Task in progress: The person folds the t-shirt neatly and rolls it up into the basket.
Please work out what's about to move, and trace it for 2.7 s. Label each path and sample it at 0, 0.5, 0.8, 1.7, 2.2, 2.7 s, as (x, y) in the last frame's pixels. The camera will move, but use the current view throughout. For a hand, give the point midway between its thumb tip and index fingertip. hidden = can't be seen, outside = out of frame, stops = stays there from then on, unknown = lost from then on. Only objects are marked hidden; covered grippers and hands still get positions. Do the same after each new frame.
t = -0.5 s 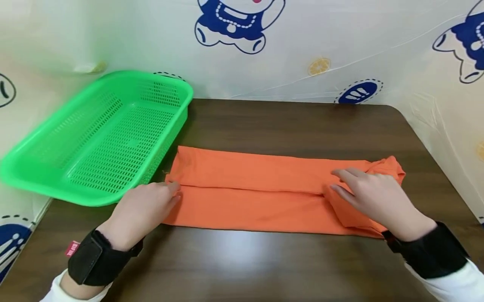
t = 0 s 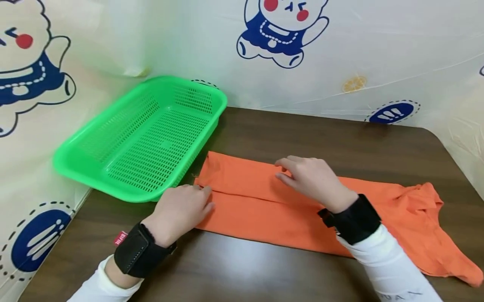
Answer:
left hand: (200, 204) (201, 198) (203, 191) stops
right hand: (270, 173) (223, 157) (205, 153) (205, 152) (205, 166) unknown

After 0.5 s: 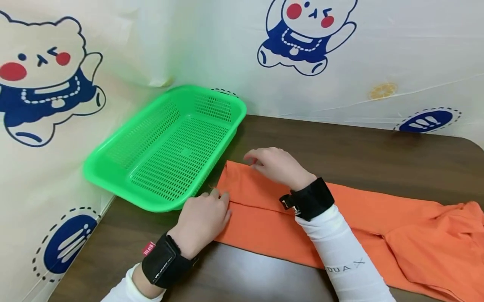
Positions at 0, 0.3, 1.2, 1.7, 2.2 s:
right hand: (242, 165) (224, 161) (224, 160) (224, 174) unknown

